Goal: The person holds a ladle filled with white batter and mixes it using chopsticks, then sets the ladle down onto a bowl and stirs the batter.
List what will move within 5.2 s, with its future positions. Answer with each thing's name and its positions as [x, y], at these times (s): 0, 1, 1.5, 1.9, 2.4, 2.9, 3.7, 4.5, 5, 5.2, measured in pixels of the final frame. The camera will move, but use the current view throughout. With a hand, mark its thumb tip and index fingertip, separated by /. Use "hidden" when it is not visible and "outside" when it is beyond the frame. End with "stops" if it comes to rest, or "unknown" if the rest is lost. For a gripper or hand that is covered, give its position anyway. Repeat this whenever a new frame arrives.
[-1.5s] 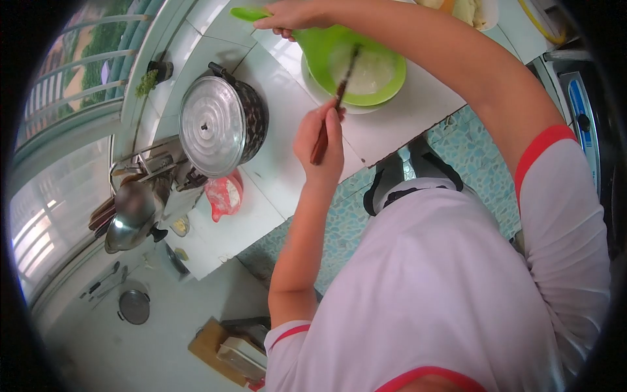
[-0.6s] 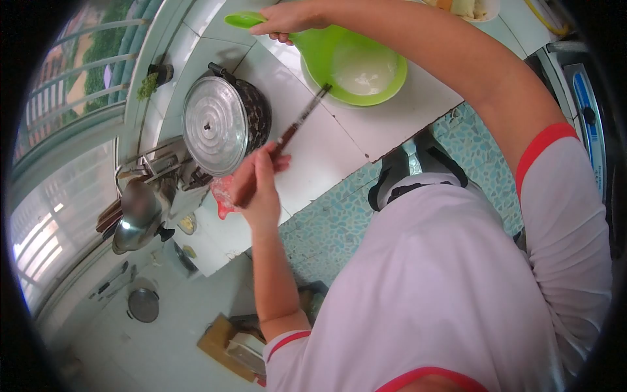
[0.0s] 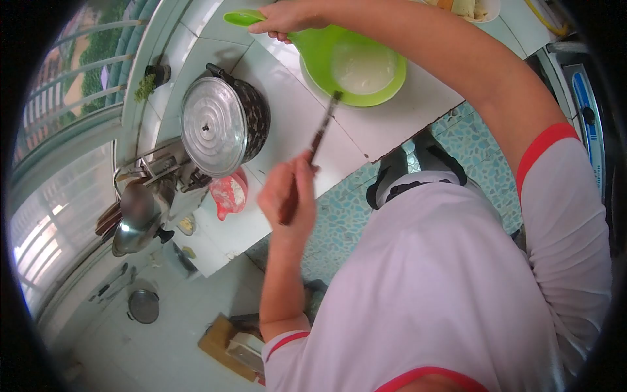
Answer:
brown wooden chopstick: [311, 154] [279, 115] [310, 125] [329, 158] [334, 132] [373, 120] [335, 97] [274, 127] [288, 118] [313, 110]
brown wooden chopstick: [313, 155] [282, 117] [313, 127] [332, 160] [337, 133] [376, 121] [338, 97] [279, 128] [290, 118] [316, 111]
left hand: [303, 159]/[306, 152] [266, 121]/[273, 115] [299, 124]/[306, 120] [312, 165]/[320, 160] [338, 145]/[337, 133] [369, 128]/[370, 116] [337, 101]/[336, 92] [258, 151]/[270, 136] [289, 136]/[293, 120] [299, 126]/[306, 112]
right hand: [250, 34]/[267, 38] [242, 40]/[265, 41] [247, 41]/[263, 43] [251, 38]/[265, 42] [248, 25]/[260, 30] outside outside [384, 8]/[366, 3] [386, 11]/[373, 6] [393, 14]/[381, 7]

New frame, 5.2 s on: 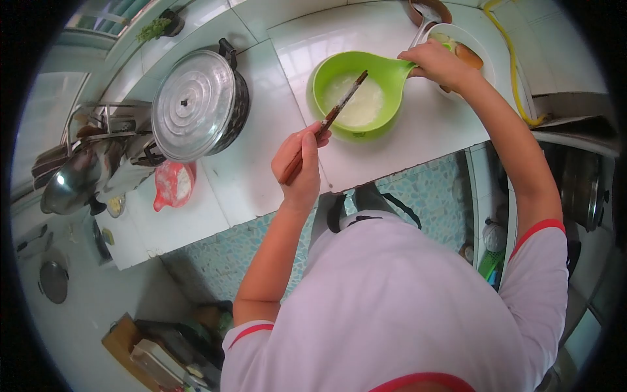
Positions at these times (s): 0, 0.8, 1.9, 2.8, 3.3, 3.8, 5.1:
brown wooden chopstick: [323, 125] [385, 137] [336, 129] [349, 139] [362, 154] [357, 141] [356, 141]
brown wooden chopstick: [326, 127] [386, 136] [394, 117] [396, 118] [397, 111] stops
left hand: [306, 135]/[314, 124] [379, 156]/[394, 144] [331, 143]/[337, 140] [337, 152]/[340, 152] [344, 160]/[348, 158] [339, 149]/[346, 148] [332, 149]/[339, 149]
right hand: [412, 73]/[405, 63] [389, 131]/[376, 140] [411, 125]/[410, 130] [409, 124]/[408, 129] [414, 119]/[410, 124] [412, 121]/[412, 126] [412, 120]/[409, 122]

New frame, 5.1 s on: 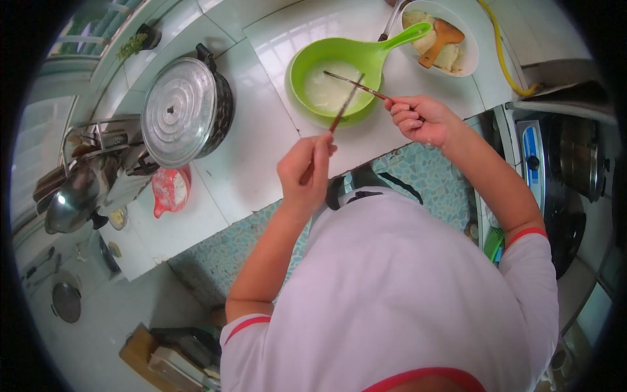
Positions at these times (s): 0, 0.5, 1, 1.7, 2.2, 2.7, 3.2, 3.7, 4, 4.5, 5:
brown wooden chopstick: [334, 125] [300, 115] [337, 130] [330, 126] [314, 119] [330, 123] [320, 122] [309, 117] [314, 117] [327, 127] [301, 116]
left hand: [310, 136]/[318, 135] [296, 123]/[303, 120] [315, 142]/[324, 138] [312, 139]/[320, 135] [307, 132]/[317, 130] [312, 136]/[320, 132] [313, 134]/[320, 133] [300, 129]/[310, 125] [306, 130]/[313, 129] [312, 139]/[321, 136] [304, 130]/[309, 128]

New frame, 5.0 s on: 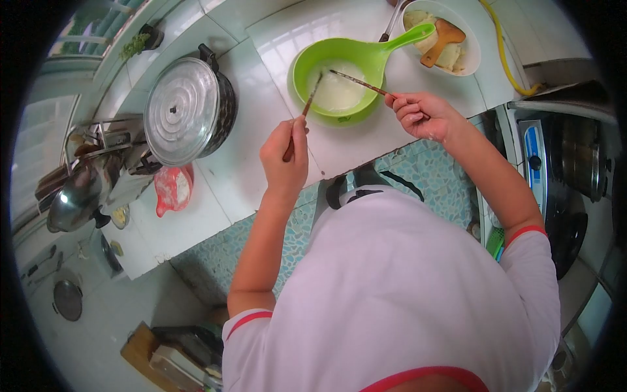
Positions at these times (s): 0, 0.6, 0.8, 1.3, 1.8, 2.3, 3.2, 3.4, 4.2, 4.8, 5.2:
brown wooden chopstick: [304, 116] [316, 115] [328, 123] [307, 111] [309, 115] [319, 117] [340, 105] [353, 107] [369, 107] [379, 94] [381, 89]
brown wooden chopstick: [378, 90] [378, 90] [379, 88] [377, 89] [379, 89] [380, 90] [370, 113] [367, 108] [314, 106] [300, 113] [318, 123]
left hand: [306, 129]/[311, 127] [311, 128]/[316, 127] [316, 134]/[322, 130] [308, 126]/[311, 124] [309, 133]/[315, 129] [315, 135]/[319, 130] [343, 124]/[344, 119] [362, 141]/[372, 123] [302, 121]/[299, 115] [291, 135]/[296, 124] [299, 137]/[302, 125]
right hand: [395, 93]/[388, 97] [393, 92]/[387, 97] [394, 91]/[387, 95] [395, 91]/[389, 95] [393, 90]/[387, 93] [395, 93]/[388, 92] [378, 115]/[367, 123] [374, 112]/[357, 114] [372, 114]/[366, 118] [390, 98]/[388, 101] [393, 92]/[387, 96]

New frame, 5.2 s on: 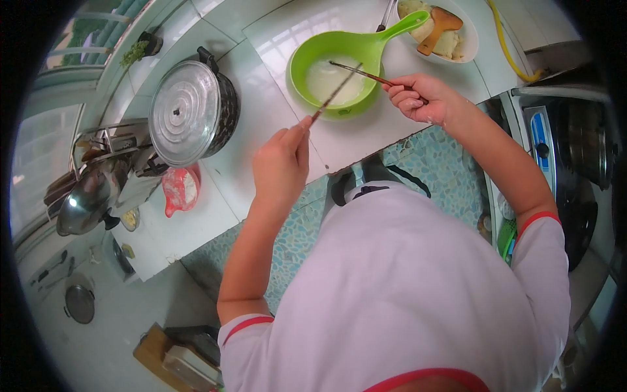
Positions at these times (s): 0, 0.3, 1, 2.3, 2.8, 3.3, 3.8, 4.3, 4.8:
brown wooden chopstick: [378, 79] [377, 79] [377, 80] [374, 85] [328, 96] [311, 110] [286, 105] [310, 120] [336, 129]
brown wooden chopstick: [315, 116] [313, 117] [305, 107] [303, 101] [324, 97] [308, 108] [284, 103] [308, 117] [334, 126]
left hand: [297, 130]/[301, 119] [299, 135]/[301, 122] [304, 128]/[307, 115] [302, 123]/[300, 111] [322, 125]/[318, 105] [310, 123]/[312, 112] [283, 121]/[284, 112] [282, 132]/[285, 119] [318, 151]/[319, 137]
right hand: [390, 82]/[385, 85] [390, 81]/[389, 85] [391, 80]/[385, 79] [378, 88]/[372, 95] [336, 111]/[333, 118] [402, 38]/[395, 29] [413, 62]/[402, 50] [403, 103]/[387, 98] [401, 125]/[385, 99]

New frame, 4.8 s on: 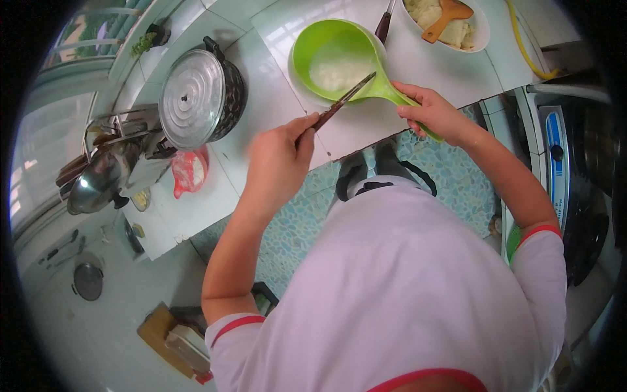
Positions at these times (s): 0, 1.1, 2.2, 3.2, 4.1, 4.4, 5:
brown wooden chopstick: [328, 115] [300, 101] [278, 99] [273, 101] [318, 119] [321, 131] [301, 128]
brown wooden chopstick: [326, 112] [298, 99] [276, 97] [270, 96] [314, 116] [318, 130] [299, 126]
left hand: [309, 136]/[312, 122] [282, 118]/[287, 105] [267, 113]/[261, 108] [271, 100]/[278, 97] [301, 122]/[310, 120] [311, 131]/[314, 126] [290, 116]/[297, 121]
right hand: [399, 112]/[386, 86] [414, 101]/[395, 87] [409, 97]/[389, 83] [398, 111]/[388, 87] [401, 100]/[387, 80] [388, 112]/[377, 90] [386, 119]/[378, 96]

